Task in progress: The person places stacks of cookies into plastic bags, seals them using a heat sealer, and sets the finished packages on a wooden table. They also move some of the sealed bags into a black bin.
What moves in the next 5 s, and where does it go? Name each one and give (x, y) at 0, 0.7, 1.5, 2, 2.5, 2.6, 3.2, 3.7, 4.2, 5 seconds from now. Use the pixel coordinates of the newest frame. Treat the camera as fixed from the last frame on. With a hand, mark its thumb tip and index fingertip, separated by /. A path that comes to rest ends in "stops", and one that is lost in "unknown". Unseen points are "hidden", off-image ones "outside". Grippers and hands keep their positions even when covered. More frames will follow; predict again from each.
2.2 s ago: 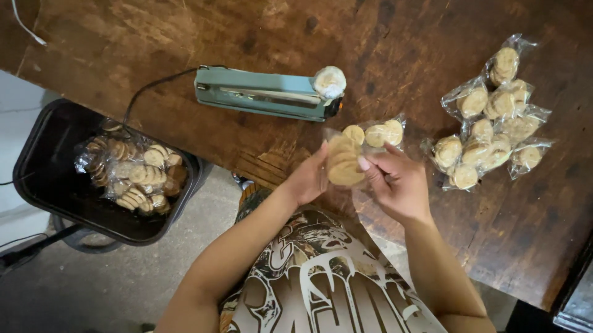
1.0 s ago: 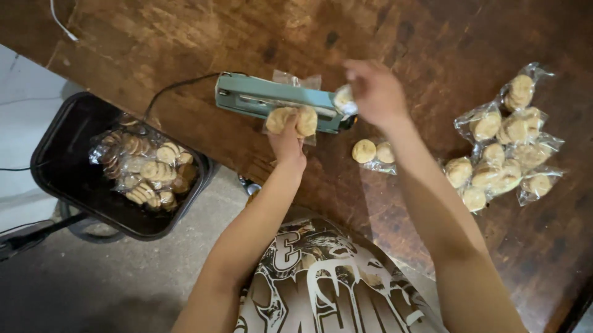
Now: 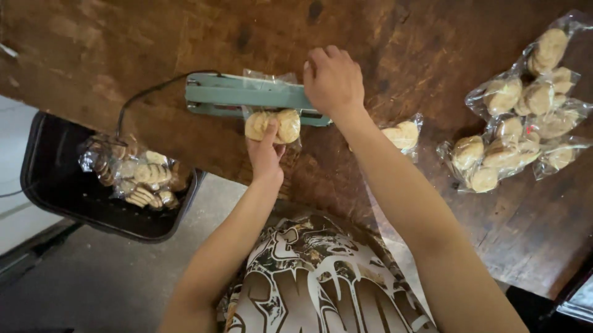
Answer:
teal heat sealer: (259, 97) (259, 109) stops
clear bag of cookies: (273, 124) (277, 118) (198, 182) (140, 182) stops
clear bag of cookies: (397, 137) (397, 137) (413, 140) (393, 146) (408, 143) (408, 143) (393, 150) (389, 184) (352, 199) (315, 224)
left hand: (272, 123)/(263, 119) (289, 114)/(271, 108) (203, 191)/(189, 175) (239, 169)/(234, 161) (352, 167)/(347, 149) (364, 161)/(358, 140) (371, 158)/(371, 145) (380, 204)/(383, 184) (339, 225)/(346, 225) (310, 245)/(299, 232)
right hand: (309, 66)/(312, 62) (340, 75)/(345, 51) (362, 154)/(371, 148) (394, 161)/(387, 156) (418, 156)/(438, 150) (437, 150)/(451, 146) (398, 146)/(414, 134) (423, 168)/(397, 162) (367, 160)/(345, 172) (339, 229)/(354, 219)

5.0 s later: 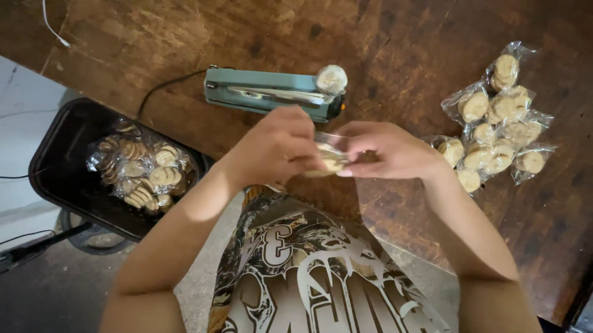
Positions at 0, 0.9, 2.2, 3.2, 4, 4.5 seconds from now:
clear bag of cookies: (326, 160) (340, 147) (330, 143) (276, 108) (275, 105) (288, 130)
left hand: (322, 171)/(313, 160) (329, 138)/(338, 129) (334, 148)/(323, 129) (274, 106)/(264, 109) (283, 110)/(255, 108) (297, 130)/(269, 124)
right hand: (347, 173)/(359, 164) (367, 172)/(385, 173) (373, 120)/(360, 102) (309, 61)/(314, 50) (313, 69)/(316, 60) (411, 109)/(435, 97)

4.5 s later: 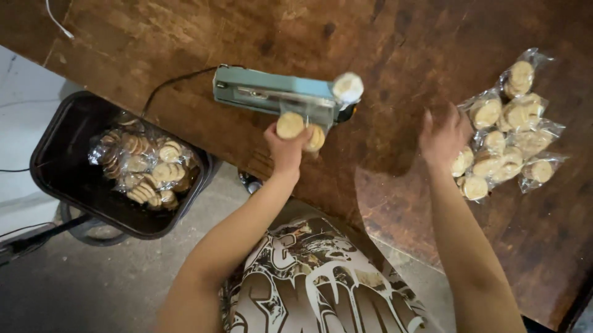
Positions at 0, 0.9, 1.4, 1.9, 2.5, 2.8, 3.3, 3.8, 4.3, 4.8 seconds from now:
clear bag of cookies: (301, 129) (155, 164) stops
clear bag of cookies: (461, 161) (456, 156) (383, 154) (335, 172) (335, 170) (337, 174) (334, 157) (288, 115) (284, 114) (285, 111)
left hand: (309, 129)/(280, 121) (227, 186)/(216, 173) (321, 161)/(339, 162) (314, 144)/(344, 147) (319, 151)/(345, 160) (326, 157)/(341, 159) (340, 158)/(340, 146) (288, 111)/(279, 109) (282, 115)/(272, 118) (283, 115)/(273, 117)
right hand: (427, 112)/(452, 100) (425, 174)/(428, 155) (432, 169)/(429, 173) (364, 168)/(358, 163) (365, 171)/(362, 174) (363, 173)/(357, 177) (363, 148)/(362, 128) (363, 67)/(360, 44) (325, 68)/(324, 53) (325, 71)/(326, 60)

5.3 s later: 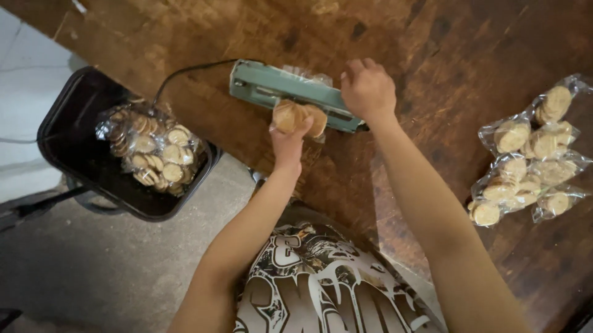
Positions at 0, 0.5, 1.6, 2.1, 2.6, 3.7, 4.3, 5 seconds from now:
clear bag of cookies: (299, 117) (315, 113) (146, 138) stops
clear bag of cookies: (485, 213) (485, 213) (485, 213) (466, 177) (355, 182) (351, 169) (303, 118) (305, 117)
left hand: (309, 120)/(287, 114) (329, 116)/(303, 102) (180, 160)/(179, 160) (258, 166)/(256, 157) (358, 181)/(363, 159) (354, 166)/(350, 147) (298, 114)/(287, 109) (299, 114)/(290, 110)
right hand: (346, 74)/(348, 65) (424, 127)/(440, 116) (492, 188)/(525, 189) (478, 182)/(481, 184) (401, 179)/(407, 190) (383, 169)/(379, 136) (351, 77)/(351, 59) (356, 71)/(360, 57)

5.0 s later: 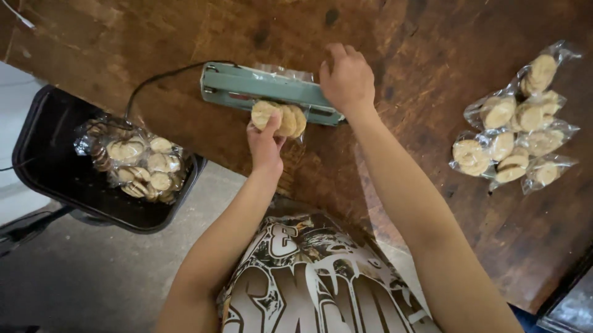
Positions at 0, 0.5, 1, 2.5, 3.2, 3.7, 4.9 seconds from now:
clear bag of cookies: (279, 117) (278, 115) (290, 144) (128, 157) stops
clear bag of cookies: (471, 157) (471, 157) (471, 157) (423, 184) (427, 172) (334, 185) (327, 182)
left hand: (275, 115)/(266, 111) (283, 117)/(261, 114) (300, 141)/(278, 130) (263, 153)/(252, 135) (291, 163)/(288, 152) (314, 159)/(342, 164) (321, 183)/(327, 156)
right hand: (327, 65)/(330, 50) (328, 62)/(330, 53) (472, 105)/(511, 95) (424, 184)/(454, 166) (416, 181)/(419, 177) (364, 201)/(367, 199) (358, 189)/(354, 187)

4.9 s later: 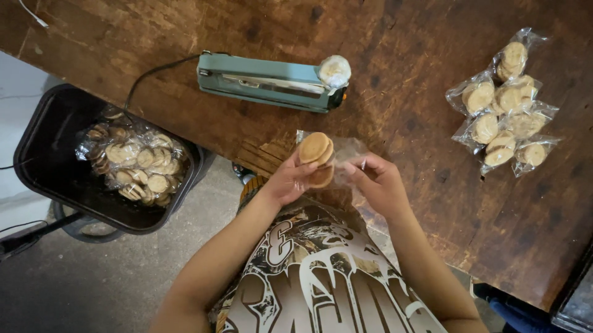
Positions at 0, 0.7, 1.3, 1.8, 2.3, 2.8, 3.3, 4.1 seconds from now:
clear bag of cookies: (318, 159) (321, 164) (287, 114) (271, 109) (271, 113) (269, 111) (253, 142) (144, 147)
left hand: (314, 166)/(319, 142) (325, 171)/(327, 145) (288, 112)/(276, 107) (273, 105)/(265, 104) (271, 108)/(260, 105) (280, 113)/(260, 109) (259, 155)/(251, 141) (159, 213)/(144, 211)
right hand: (350, 169)/(346, 168) (342, 152)/(337, 139) (384, 58)/(385, 42) (310, 57)/(313, 44) (310, 62)/(314, 47) (307, 62)/(311, 50) (394, 104)/(404, 92) (476, 69)/(495, 51)

